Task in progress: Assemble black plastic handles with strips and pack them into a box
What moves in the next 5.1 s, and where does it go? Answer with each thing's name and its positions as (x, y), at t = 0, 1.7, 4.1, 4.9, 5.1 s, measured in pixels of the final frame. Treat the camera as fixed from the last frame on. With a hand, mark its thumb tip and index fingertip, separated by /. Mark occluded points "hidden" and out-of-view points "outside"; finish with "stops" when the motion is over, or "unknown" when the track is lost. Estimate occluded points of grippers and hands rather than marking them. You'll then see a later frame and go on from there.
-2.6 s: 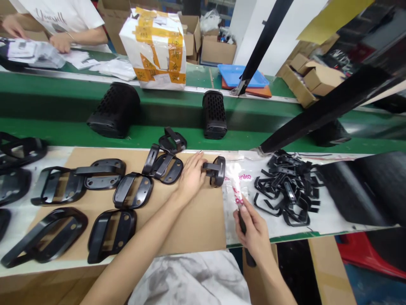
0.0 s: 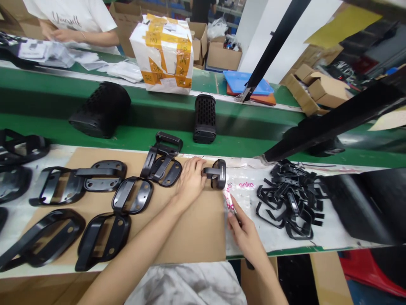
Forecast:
black plastic handle with oval base: (216, 174) (216, 176) (197, 173) outside hidden
left hand: (202, 175)/(207, 163) (201, 174)/(208, 166) (145, 186)/(161, 191) outside (30, 141)/(47, 140)

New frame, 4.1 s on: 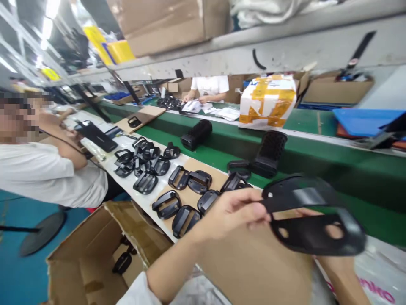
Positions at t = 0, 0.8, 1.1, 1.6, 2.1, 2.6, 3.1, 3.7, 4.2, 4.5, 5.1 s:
black plastic handle with oval base: (312, 216) (142, 155) hidden hidden hidden hidden hidden hidden hidden hidden hidden
black plastic handle with oval base: (239, 169) (239, 169) (239, 169) (225, 161) (253, 213) (272, 208) (270, 208) (269, 207) (272, 208) (274, 209) (275, 205)
black U-shaped plastic strip: hidden hidden hidden hidden hidden hidden (399, 278) (323, 209) (304, 200) (305, 187) (286, 197)
black U-shaped plastic strip: hidden hidden hidden hidden hidden hidden outside (347, 250) stops
left hand: (265, 205)/(260, 213) (146, 156)/(146, 152) (187, 151)/(189, 151) (225, 153)/(226, 151) (270, 202)/(266, 193) (288, 205)/(280, 204) (287, 203)/(281, 206) (283, 202)/(279, 205) (286, 203)/(279, 205) (287, 202)/(280, 207) (275, 200)/(277, 207)

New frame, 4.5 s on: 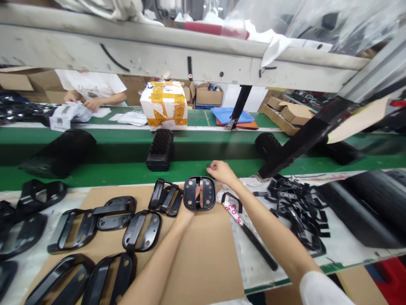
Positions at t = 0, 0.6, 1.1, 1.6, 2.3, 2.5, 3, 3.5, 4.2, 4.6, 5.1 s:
black plastic handle with oval base: (199, 193) (198, 189) (202, 191) (200, 190) (208, 200) (207, 202) (207, 203) (208, 204) (212, 208) (211, 208) (208, 202)
black U-shaped plastic strip: (209, 167) (199, 182) (199, 189) (196, 189) (200, 192) (201, 192) (201, 192) (201, 195) (201, 202) (202, 202) (198, 199)
left hand: (202, 185)/(201, 190) (195, 188)/(199, 191) (193, 185)/(196, 187) (195, 183)/(197, 190) (198, 183)/(202, 194) (203, 185)/(205, 196) (204, 186)/(206, 193) (201, 184)/(203, 197) (201, 186)/(200, 199) (202, 187)/(202, 199) (197, 183)/(196, 198)
right hand: (207, 167)/(212, 171) (210, 199)/(201, 195) (210, 204)/(199, 205) (207, 205)/(196, 203) (211, 199)/(212, 179) (211, 198)/(207, 185) (211, 196)/(205, 185) (216, 194)/(207, 187) (214, 197)/(206, 188) (215, 196)/(206, 191) (219, 198)/(212, 180)

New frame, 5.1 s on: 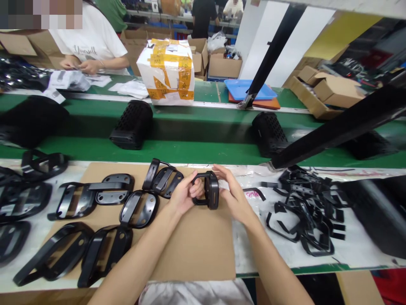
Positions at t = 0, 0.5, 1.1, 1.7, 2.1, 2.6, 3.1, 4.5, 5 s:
hammer with white-wrapped head: hidden hidden hidden hidden hidden (242, 203) (242, 203) (228, 235) (235, 231)
black plastic handle with oval base: (208, 190) (218, 184) (227, 180) (211, 188) (211, 187) (213, 182) (213, 199) (214, 195) (216, 195)
black U-shaped plastic strip: (197, 186) (205, 181) (211, 170) (199, 183) (200, 181) (202, 174) (203, 193) (206, 189) (208, 189)
black U-shaped plastic strip: (254, 191) (254, 191) (254, 191) (254, 191) (254, 191) (254, 191) (252, 180) (249, 181) (249, 181)
left hand: (197, 168)/(195, 184) (200, 168)/(206, 186) (205, 176)/(205, 189) (197, 164)/(200, 180) (198, 166)/(197, 183) (208, 178)/(207, 188) (197, 190)/(206, 185) (198, 192)/(206, 178) (199, 192)/(206, 179)
right hand: (221, 187)/(215, 166) (215, 189)/(220, 163) (221, 181)/(234, 156) (206, 196)/(211, 163) (206, 196)/(210, 164) (222, 195)/(226, 164) (258, 182)/(253, 175) (230, 230)/(225, 219) (239, 227)/(234, 218)

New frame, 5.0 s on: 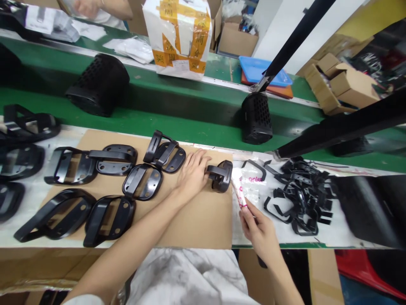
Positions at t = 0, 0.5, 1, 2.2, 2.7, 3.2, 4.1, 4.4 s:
hammer with white-wrapped head: (244, 208) (234, 210) (240, 215) (244, 211) (251, 202) (239, 200) (249, 192) (243, 190)
black plastic handle with oval base: (220, 176) (219, 175) (220, 175) (215, 176) (195, 172) (213, 169) (224, 178) (218, 175)
black U-shaped plastic strip: (213, 170) (211, 170) (213, 171) (207, 169) (205, 165) (202, 160) (215, 174) (210, 173)
left hand: (203, 172)/(211, 160) (203, 172)/(211, 160) (203, 172)/(211, 160) (208, 166)/(214, 162) (209, 180)/(209, 174) (220, 176)/(218, 174) (209, 175)/(209, 163) (208, 170)/(211, 162)
right hand: (241, 206)/(235, 199) (230, 209)/(224, 206) (235, 207)/(228, 202) (239, 204)/(234, 202) (236, 201)/(236, 198) (222, 201)/(226, 190) (237, 185)/(236, 187) (234, 183)/(230, 181)

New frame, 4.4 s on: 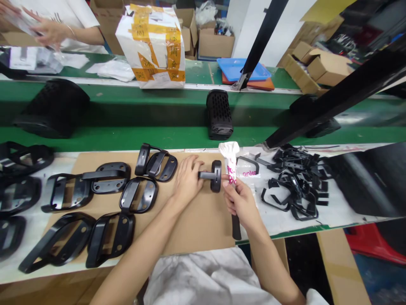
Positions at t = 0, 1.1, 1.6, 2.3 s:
hammer with white-wrapped head: (233, 186) (231, 205) (239, 206) (228, 192)
right hand: (225, 181)/(222, 179) (223, 197)/(222, 203) (234, 195)/(228, 198) (228, 187)/(228, 169)

